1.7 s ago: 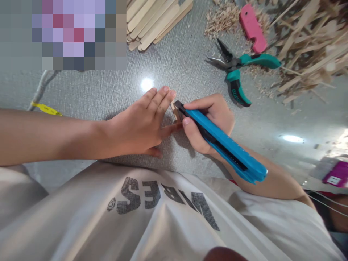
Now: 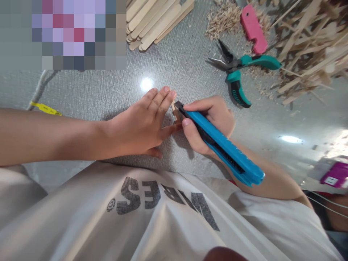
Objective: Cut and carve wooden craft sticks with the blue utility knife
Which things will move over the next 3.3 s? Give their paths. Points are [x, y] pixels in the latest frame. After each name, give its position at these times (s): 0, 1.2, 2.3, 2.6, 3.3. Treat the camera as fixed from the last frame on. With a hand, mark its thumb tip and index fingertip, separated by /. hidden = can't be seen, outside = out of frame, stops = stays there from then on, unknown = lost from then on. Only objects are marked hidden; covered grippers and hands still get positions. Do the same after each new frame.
blue utility knife: [221, 143] [234, 145] [223, 145] [225, 146] [227, 144]
left hand: [162, 147]/[177, 120] [158, 152]/[184, 118] [161, 146]/[181, 119] [156, 150]/[174, 119] [159, 151]/[181, 119]
right hand: [181, 122]/[181, 115] [191, 122]/[194, 111] [183, 120]/[182, 116] [183, 123]/[182, 119] [183, 123]/[186, 116]

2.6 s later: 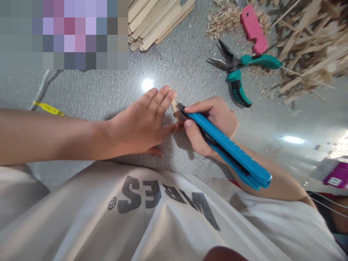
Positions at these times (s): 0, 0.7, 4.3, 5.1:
blue utility knife: [226, 145] [228, 143] hidden [254, 136]
wooden craft stick: [176, 109] [175, 110] [163, 104] [178, 100]
left hand: [157, 150]/[175, 119] [159, 151]/[182, 119] [156, 106]/[171, 87] [162, 117]/[167, 111]

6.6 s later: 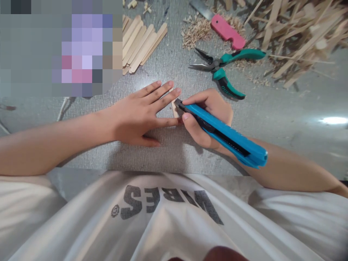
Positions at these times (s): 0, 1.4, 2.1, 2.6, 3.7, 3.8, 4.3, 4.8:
blue utility knife: [222, 133] [214, 142] [220, 139] [215, 140] [274, 97] [278, 80] [299, 77] [258, 87]
wooden craft stick: [175, 107] [178, 106] [177, 107] [177, 107] [173, 105] [174, 108] [170, 118] [167, 122]
left hand: [157, 141]/[182, 119] [162, 144]/[179, 120] [163, 144]/[180, 121] [163, 143]/[179, 120] [160, 137]/[183, 118] [161, 131]/[183, 118] [164, 110]/[172, 105] [162, 109]/[160, 113]
right hand: [182, 116]/[183, 110] [179, 122]/[182, 115] [179, 119]/[183, 111] [178, 119]/[183, 113] [230, 82]/[216, 73] [262, 54]/[231, 64] [310, 37]/[247, 61] [243, 55]/[236, 44]

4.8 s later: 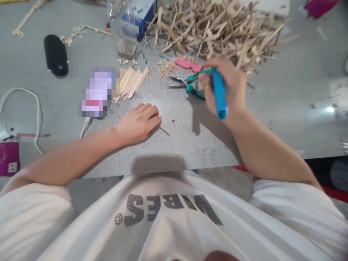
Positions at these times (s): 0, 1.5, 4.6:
blue utility knife: [219, 92] [191, 139] hidden
wooden craft stick: [163, 129] [161, 121] [163, 120]
green-handled needle-nose pliers: [188, 83] [158, 123] [157, 122]
left hand: [157, 120]/[156, 123] [154, 112]/[152, 118] [153, 111]/[159, 114]
right hand: [200, 76]/[195, 71] [168, 131]/[178, 128] unknown

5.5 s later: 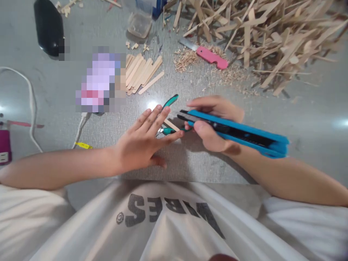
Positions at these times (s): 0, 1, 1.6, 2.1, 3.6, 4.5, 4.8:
blue utility knife: [234, 133] [226, 140] [222, 140] [225, 144] [218, 156] [222, 149] [222, 149]
left hand: [161, 163]/[183, 132] [167, 163]/[185, 133] [169, 159]/[186, 125] [169, 159]/[186, 123] [168, 159]/[182, 126] [168, 156]/[183, 126] [169, 155]/[185, 124]
right hand: [189, 125]/[183, 115] [181, 130]/[179, 127] [181, 130]/[179, 125] [180, 128]/[179, 129] [177, 134]/[177, 134] [176, 131]/[177, 131] [177, 131]/[178, 128]

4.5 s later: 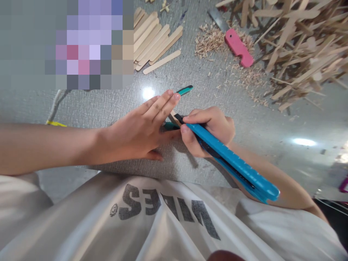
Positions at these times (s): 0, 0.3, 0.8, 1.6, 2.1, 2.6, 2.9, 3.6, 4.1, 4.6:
blue utility knife: [228, 159] [228, 159] [226, 161] [228, 162] [230, 161] [232, 165] [228, 163] [220, 154] [216, 145] [223, 147]
wooden craft stick: [175, 118] [175, 119] [174, 118] [175, 118] [176, 118] [176, 119] [176, 119] [178, 109] [171, 116] [167, 120]
left hand: [160, 151]/[184, 122] [162, 149]/[187, 121] [161, 152]/[185, 123] [163, 151]/[183, 124] [161, 153]/[187, 124] [162, 152]/[186, 126] [161, 150]/[184, 125] [166, 144]/[171, 119] [170, 144]/[167, 127] [164, 129]/[153, 136]
right hand: [179, 128]/[181, 128] [179, 127]/[183, 125] [179, 127]/[180, 131] [181, 129]/[185, 133] [180, 130]/[186, 134] [182, 133]/[188, 136] [181, 133]/[187, 136] [182, 126]/[182, 125] [178, 121]/[183, 110] [181, 121]/[184, 108]

